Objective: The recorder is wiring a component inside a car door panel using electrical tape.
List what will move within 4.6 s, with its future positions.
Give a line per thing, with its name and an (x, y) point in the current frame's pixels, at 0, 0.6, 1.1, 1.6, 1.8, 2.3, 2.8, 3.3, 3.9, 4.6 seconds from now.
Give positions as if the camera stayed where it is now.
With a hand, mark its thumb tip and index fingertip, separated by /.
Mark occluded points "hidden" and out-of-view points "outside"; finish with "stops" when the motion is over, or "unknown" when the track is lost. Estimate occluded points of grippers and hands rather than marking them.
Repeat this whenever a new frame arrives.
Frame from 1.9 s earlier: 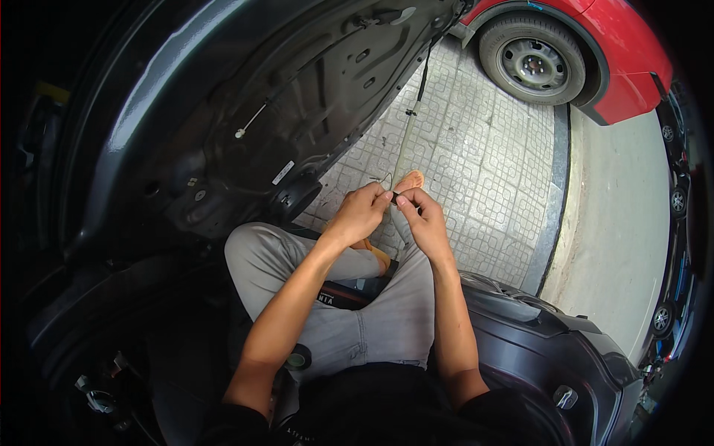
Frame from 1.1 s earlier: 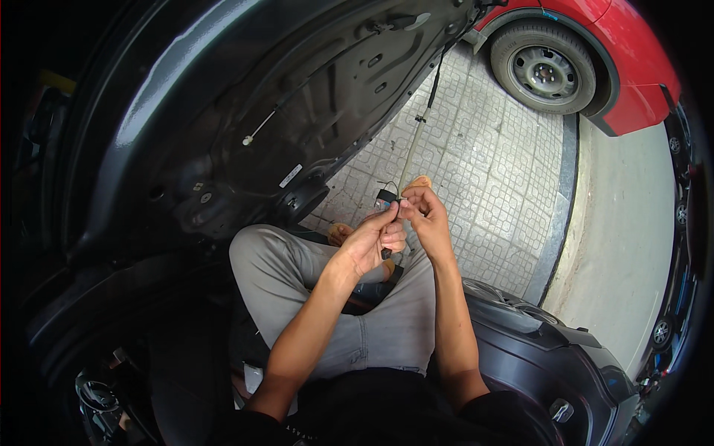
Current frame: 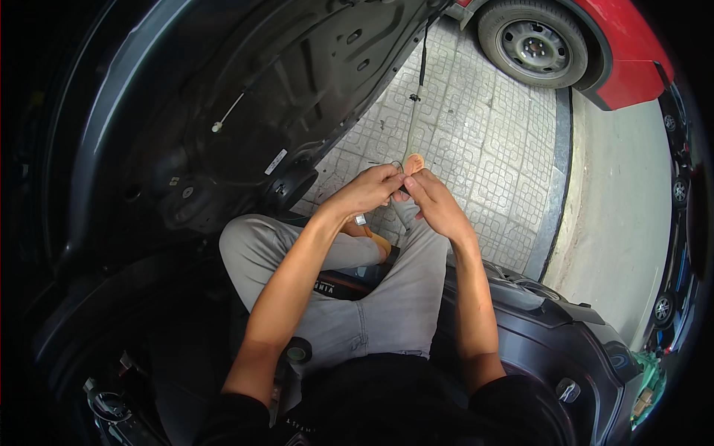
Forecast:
black tape roll with red and white core: (404, 193) (470, 213) (359, 170) (387, 229) (388, 244) (410, 241) (321, 322) (328, 310) (333, 311) (329, 335)
thin red and black wire pair with white plug: (396, 166) (382, 166) (339, 183) (366, 195) (374, 223) (289, 273) (287, 295) (303, 298) (309, 290) (311, 304)
grey sleeved wiring harness with black connector: (411, 126) (381, 117) (378, 93) (331, 182) stops
left hand: (408, 178)/(405, 194) (357, 147)/(362, 167) (332, 129)/(340, 150) (347, 169)/(324, 139) (378, 252)/(371, 238) (273, 313)/(270, 311) (273, 332)/(270, 327) (308, 329)/(303, 317) (317, 327)/(313, 322) (307, 338)/(299, 323)
right hand: (410, 176)/(403, 192) (495, 225)/(460, 205) (351, 177)/(342, 174) (369, 236)/(366, 230) (369, 250)/(369, 244) (389, 244)/(386, 222) (324, 341)/(329, 330) (327, 332)/(333, 322) (337, 333)/(338, 322) (329, 337)/(326, 352)

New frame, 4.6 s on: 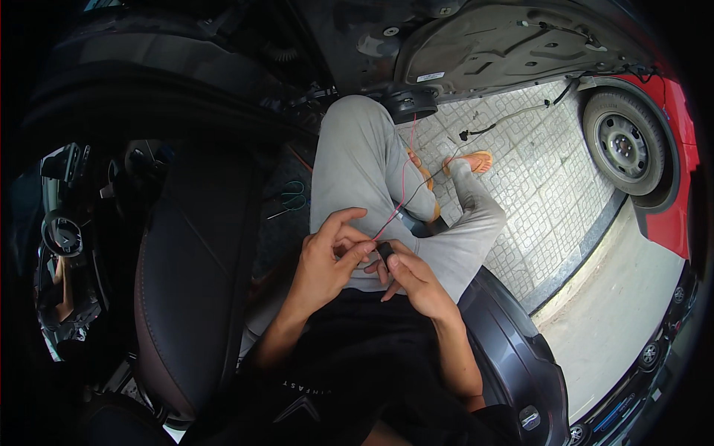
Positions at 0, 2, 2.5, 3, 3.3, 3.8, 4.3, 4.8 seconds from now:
black tape roll with red and white core: (387, 254) (374, 226) (409, 272) (356, 235) (378, 230) (395, 247) (396, 271) (374, 251)
thin red and black wire pair with white plug: (396, 212) (399, 206) (398, 229) (392, 221) (414, 223) (407, 228) (392, 248) (403, 238)
left hand: (370, 245)/(369, 225) (363, 239)/(365, 232) (361, 246)/(363, 242) (355, 265)/(360, 270) (363, 249)/(364, 243) (364, 254)/(362, 250) (363, 282)/(367, 287) (349, 267)/(352, 273)
right hand: (389, 255)/(371, 270) (400, 243)/(414, 222) (399, 295)/(406, 268) (377, 252)/(368, 234) (389, 243)/(384, 234) (387, 248)/(395, 234) (402, 273)/(395, 266) (388, 267)/(376, 247)

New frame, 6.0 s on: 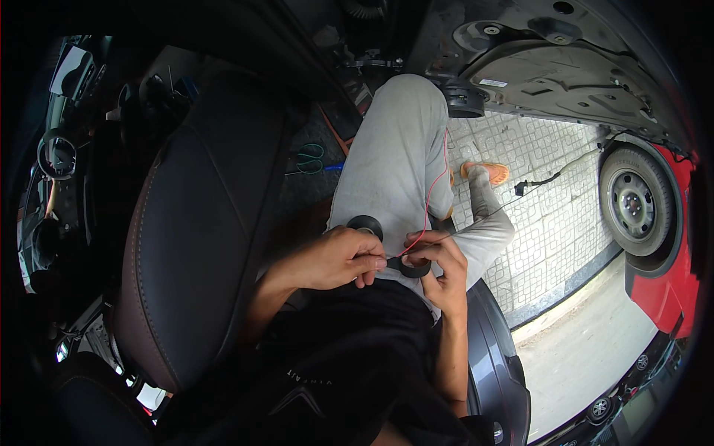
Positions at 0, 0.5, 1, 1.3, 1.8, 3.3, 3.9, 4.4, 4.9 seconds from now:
black tape roll with red and white core: (415, 265) (396, 230) (415, 234) (418, 247) (408, 224) hidden (415, 203) (429, 221) (425, 258)
thin red and black wire pair with white plug: (415, 241) (404, 235) (423, 217) (427, 206) (424, 194) (422, 207) (422, 209) (446, 223) (441, 244)
left hand: (386, 263)/(380, 269) (383, 259)/(386, 268) (395, 236)/(394, 242) (399, 233)/(397, 238) (390, 236)/(381, 238) (397, 243)/(386, 240) (388, 239)/(378, 242) (398, 247)/(394, 240) (399, 246)/(396, 241)
right hand: (414, 260)/(412, 254) (400, 262)/(404, 224) (421, 243)/(434, 227) (419, 255)/(422, 248) (400, 240)/(414, 223) (407, 281)/(419, 265) (425, 233)/(415, 201) (418, 229)/(430, 220) (425, 258)/(441, 235)

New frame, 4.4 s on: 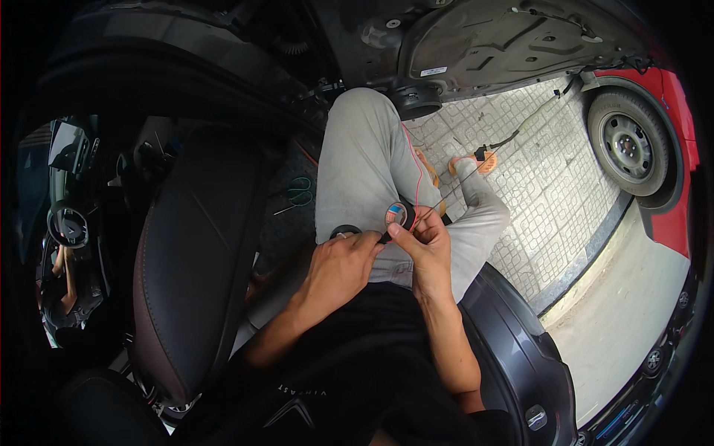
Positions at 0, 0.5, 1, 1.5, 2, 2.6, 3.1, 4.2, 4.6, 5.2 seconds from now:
black tape roll with red and white core: (399, 216) (410, 253) (441, 300) (385, 227) (408, 230) (410, 244) (395, 225) (424, 246) (419, 233) (424, 230)
thin red and black wire pair with white plug: (418, 214) (420, 235) (414, 257) (404, 210) (414, 207) (409, 219) (408, 195) (422, 224) (417, 219) (427, 208)
left hand: (379, 247)/(374, 242) (380, 247)/(377, 244) (386, 273)/(384, 269) (382, 257)/(391, 274) (388, 235)/(387, 238) (393, 241)/(386, 241) (397, 247)/(394, 261) (404, 246)/(397, 242) (404, 250)/(397, 256) (400, 233)/(409, 238)
right hand: (391, 225)/(401, 215) (410, 253)/(419, 228) (417, 315)/(425, 297) (411, 247)/(387, 217) (413, 234)/(419, 211) (407, 258)/(414, 243) (400, 224)/(397, 221) (408, 256)/(420, 250) (410, 241)/(421, 236) (421, 233)/(433, 209)

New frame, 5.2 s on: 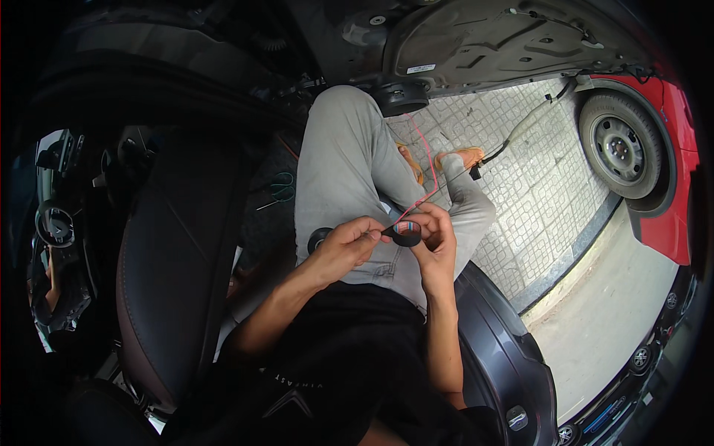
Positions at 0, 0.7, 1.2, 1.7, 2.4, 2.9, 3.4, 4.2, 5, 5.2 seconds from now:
black tape roll with red and white core: (406, 233) (400, 233) (417, 211) (428, 213) (422, 247) (427, 209) (429, 227) (444, 231) (454, 196) (450, 213)
thin red and black wire pair with white plug: (409, 210) (400, 209) (406, 212) (416, 204) (397, 213) (402, 215) (404, 213) (406, 211) (393, 192) (389, 188)
left hand: (381, 235)/(390, 240) (388, 233)/(377, 235) (399, 230)/(398, 247) (409, 224)/(409, 219) (403, 228)/(397, 248) (406, 231)/(406, 248) (405, 223)/(401, 243) (411, 229)/(412, 241) (406, 199)/(396, 216) (401, 195)/(394, 213)
right hand: (402, 236)/(416, 212) (393, 252)/(403, 240) (414, 223)/(416, 209) (424, 216)/(442, 205) (435, 261)/(434, 249) (432, 223)/(431, 206) (445, 239)/(436, 226) (444, 227)/(450, 217) (451, 200)/(451, 182) (449, 213)/(455, 205)

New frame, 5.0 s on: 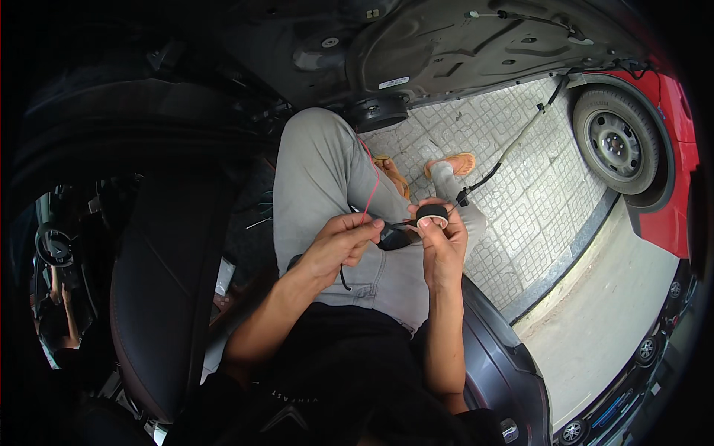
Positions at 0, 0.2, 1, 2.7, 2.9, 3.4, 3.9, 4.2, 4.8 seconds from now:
black tape roll with red and white core: (432, 216) (429, 233) (444, 226) (466, 212) (454, 225) (431, 171) (453, 192) (444, 198) (440, 144)
thin red and black wire pair with white plug: (368, 215) (363, 212) (359, 216) (437, 211) (431, 220) (409, 201) (409, 195) (423, 193) (425, 181)
left hand: (381, 222)/(372, 239) (375, 219)/(369, 237) (374, 223)/(368, 243) (434, 205)/(433, 196) (426, 214)/(419, 214) (407, 204)/(400, 219) (406, 198)/(409, 200) (416, 191)/(413, 198) (422, 180)/(432, 195)
right hand: (428, 221)/(428, 201) (428, 232)/(433, 224) (441, 219)/(445, 210) (460, 213)/(461, 196) (452, 222)/(454, 210) (444, 190)/(438, 171) (449, 193)/(453, 175) (457, 204)/(456, 189) (448, 173)/(448, 143)

